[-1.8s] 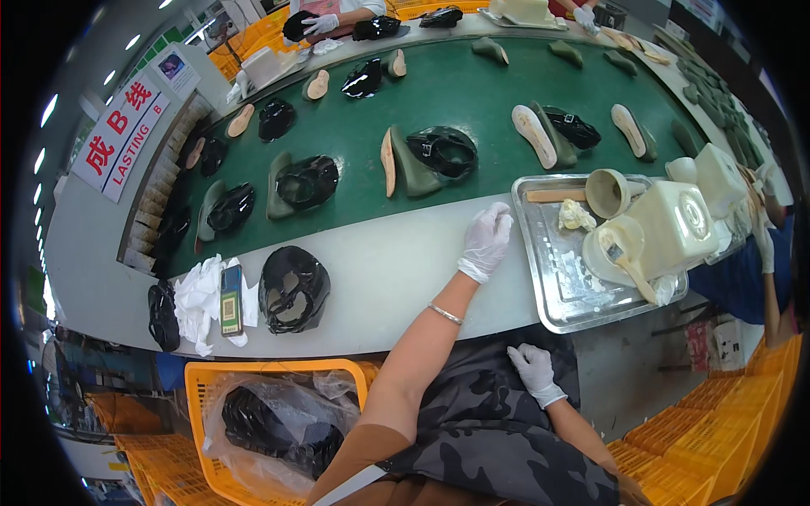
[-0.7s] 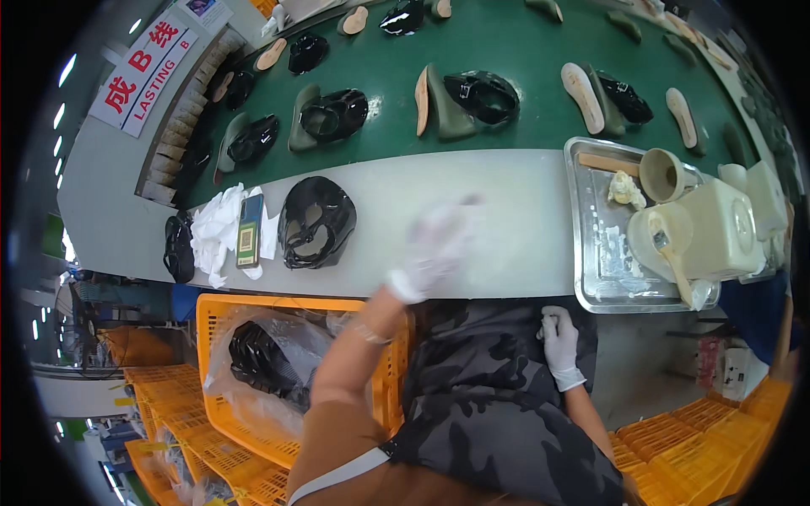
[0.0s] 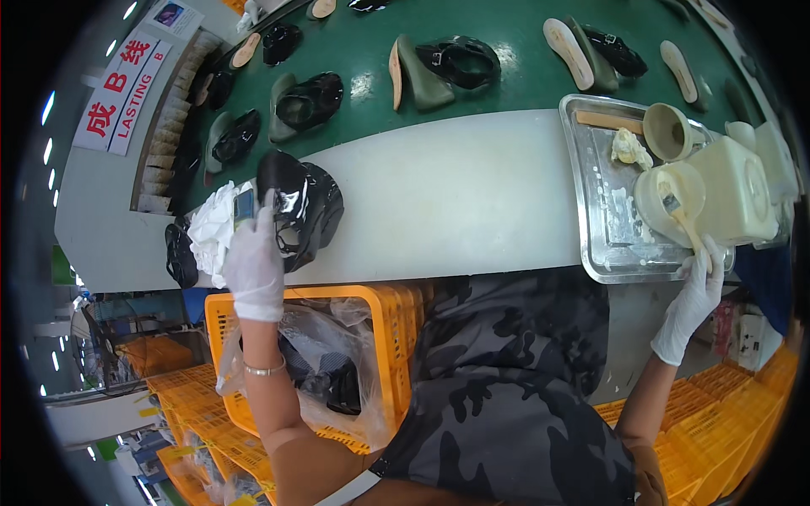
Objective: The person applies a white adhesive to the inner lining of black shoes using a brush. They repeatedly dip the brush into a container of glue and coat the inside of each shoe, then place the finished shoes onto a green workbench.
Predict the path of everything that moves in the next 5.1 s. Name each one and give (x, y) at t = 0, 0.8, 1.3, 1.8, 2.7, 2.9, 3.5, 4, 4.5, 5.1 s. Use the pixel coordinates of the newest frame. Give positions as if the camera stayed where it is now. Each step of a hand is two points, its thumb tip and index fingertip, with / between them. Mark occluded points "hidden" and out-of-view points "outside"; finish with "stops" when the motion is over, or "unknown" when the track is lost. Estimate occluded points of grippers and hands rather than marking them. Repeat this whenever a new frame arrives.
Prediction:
glossy black shoe upper with patterned lining: (289, 205) (564, 197) (613, 254) (619, 253) (592, 220) (593, 224) (560, 182) (588, 176) (572, 173) (624, 196)
wooden-handled glue brush: (687, 228) (705, 217) (749, 216) (745, 224) (725, 244) (734, 214) (718, 224) (707, 230) (703, 243) (707, 253)
left hand: (264, 235)/(268, 204) (543, 211)/(559, 171) (606, 242)/(613, 243) (607, 247)/(622, 239) (574, 239)/(575, 197) (568, 255)/(580, 207) (557, 220)/(555, 165) (585, 201)/(602, 169) (568, 173)/(561, 139) (629, 197)/(633, 183)
right hand: (702, 253)/(706, 237) (704, 221)/(703, 211) (758, 207)/(742, 214) (746, 201)/(743, 216) (739, 246)/(730, 229) (744, 217)/(742, 205) (729, 217)/(736, 207) (702, 215)/(719, 202) (690, 234)/(709, 214) (707, 251)/(716, 238)

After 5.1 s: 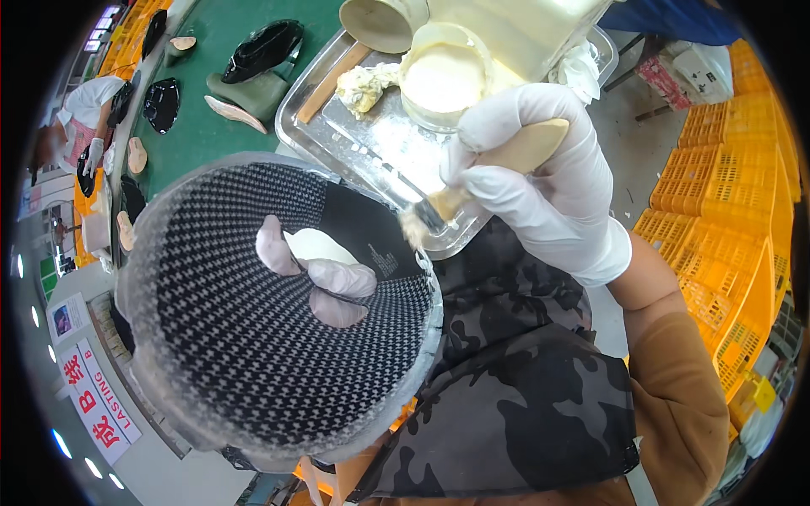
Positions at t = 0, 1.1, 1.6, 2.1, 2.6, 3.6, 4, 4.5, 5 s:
glossy black shoe upper with patterned lining: (281, 304) (264, 239) (257, 250) stops
glossy black shoe upper with patterned lining: (247, 380) (247, 380) (247, 380) (251, 370) (186, 398) (401, 247) (425, 266) (408, 239) (370, 217)
wooden-handled glue brush: (481, 180) outside outside (449, 6) (406, 131) (507, 57) (508, 31) (512, 28) (568, 81)
left hand: (330, 229)/(297, 243) (269, 257)/(245, 236) (284, 340)/(272, 323) (253, 386)/(235, 373) (223, 426)/(174, 421) (388, 259)/(410, 221) (420, 257)/(439, 224) (399, 256)/(411, 214) (328, 247)/(343, 197)

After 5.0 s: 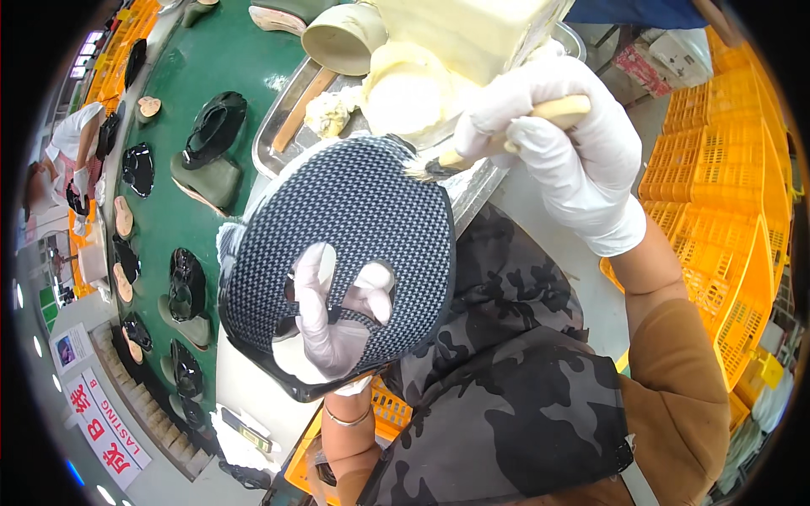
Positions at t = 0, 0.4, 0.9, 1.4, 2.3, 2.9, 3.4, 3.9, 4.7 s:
glossy black shoe upper with patterned lining: (338, 266) (357, 264) (349, 250) (329, 261) (299, 234) (297, 293) (296, 317) (296, 303) (292, 243)
wooden-handled glue brush: (494, 139) (470, 71) (488, 78) (485, 115) (460, 148) (504, 202) (529, 205) (478, 172) (467, 86)
left hand: (303, 298)/(314, 246) (357, 306)/(329, 253) (368, 298)/(315, 250) (320, 292)/(312, 235) (326, 231)/(294, 203) (321, 243)/(277, 211) (316, 265)/(283, 278) (310, 280)/(291, 273) (314, 265)/(272, 243)
right hand: (514, 125)/(483, 104) (501, 34)/(488, 13) (530, 30)/(521, 8) (511, 66)/(514, 37) (435, 166)/(443, 107) (485, 226)/(491, 150) (551, 193)/(557, 144) (479, 162)/(488, 116) (510, 76)/(504, 60)

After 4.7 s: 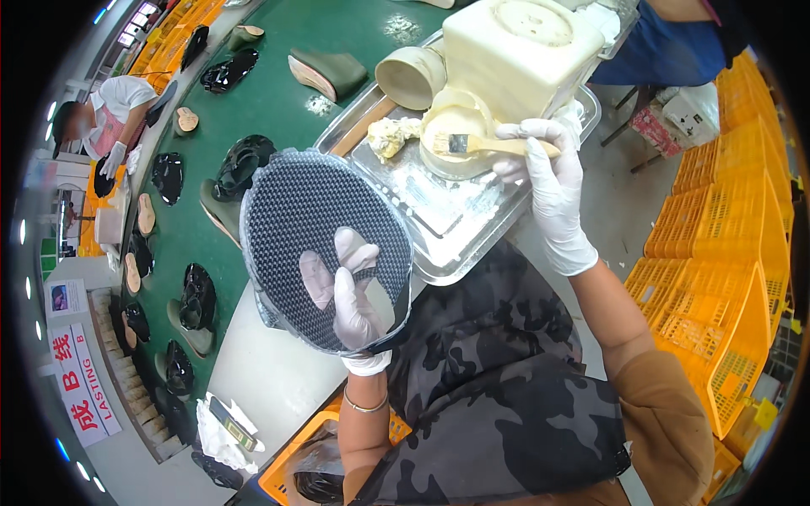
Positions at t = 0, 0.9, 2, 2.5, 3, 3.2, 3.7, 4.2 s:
glossy black shoe upper with patterned lining: (327, 253) (302, 293) (314, 60) (261, 92) stops
left hand: (340, 277)/(305, 251) (394, 272)/(347, 249) (379, 184)/(342, 165) (378, 183)/(347, 164) (397, 189)/(356, 164) (405, 190)/(367, 163) stops
right hand: (530, 142)/(526, 128) (441, 276)/(415, 298) (362, 50)/(367, 45) (298, 208)/(301, 197) (311, 202)/(311, 196) stops

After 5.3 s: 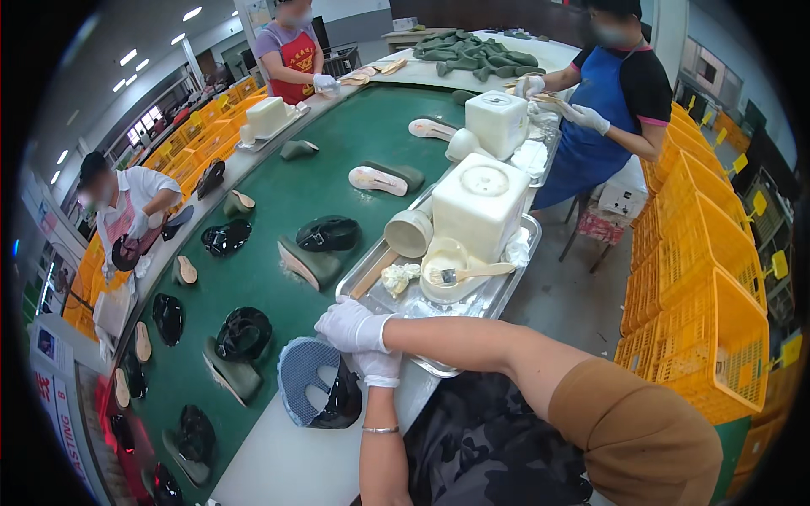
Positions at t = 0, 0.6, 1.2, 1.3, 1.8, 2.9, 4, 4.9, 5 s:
left hand: (401, 332)/(375, 309) (402, 333)/(372, 310) (401, 331)/(374, 308) (401, 331)/(373, 309) (400, 330)/(374, 309) (401, 326)/(383, 304) (380, 322)/(349, 304) stops
right hand: (333, 337)/(332, 334) (334, 337)/(331, 333) (335, 335)/(331, 332) (335, 334)/(331, 334) (333, 335)/(332, 333) (328, 288)/(281, 319) (350, 462)/(312, 472) (337, 393)/(321, 380) (334, 377)/(323, 361)

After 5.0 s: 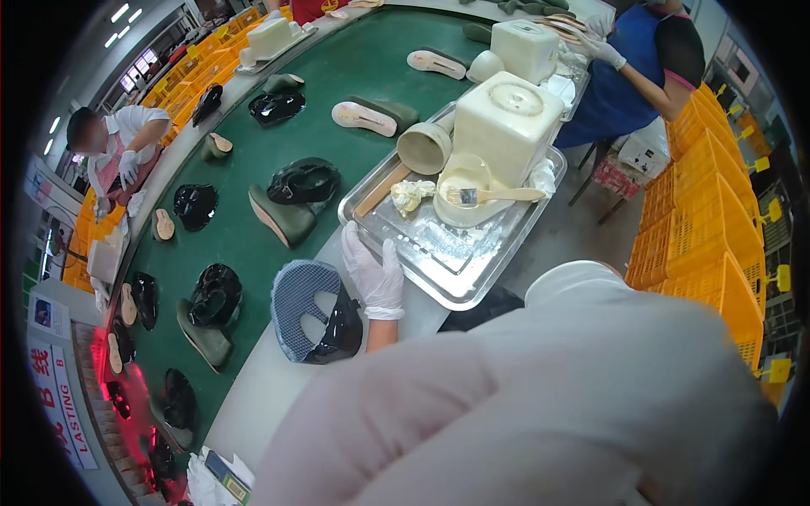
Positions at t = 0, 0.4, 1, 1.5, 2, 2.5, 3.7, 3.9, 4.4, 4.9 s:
glossy black shoe upper with patterned lining: (315, 312) (315, 312) (315, 312) (315, 312) (315, 312) (315, 312) (315, 312) (312, 302) (297, 127) (357, 101)
left hand: (390, 243)/(354, 224) (391, 245)/(356, 224) (391, 240)/(354, 222) (389, 243)/(355, 225) (394, 237)/(359, 218) (394, 240)/(357, 222) (425, 240)/(388, 215) (424, 239)/(388, 215) (411, 236)/(372, 218) (414, 239)/(377, 218)
right hand: (331, 308)/(319, 290) (326, 301)/(317, 283) (316, 304)/(307, 282) (337, 291)/(323, 267) (501, 129)/(494, 106) (496, 70)/outside (357, 292)/(361, 295) (349, 292)/(355, 295) (347, 119)/(348, 120) (387, 105)/(390, 104)

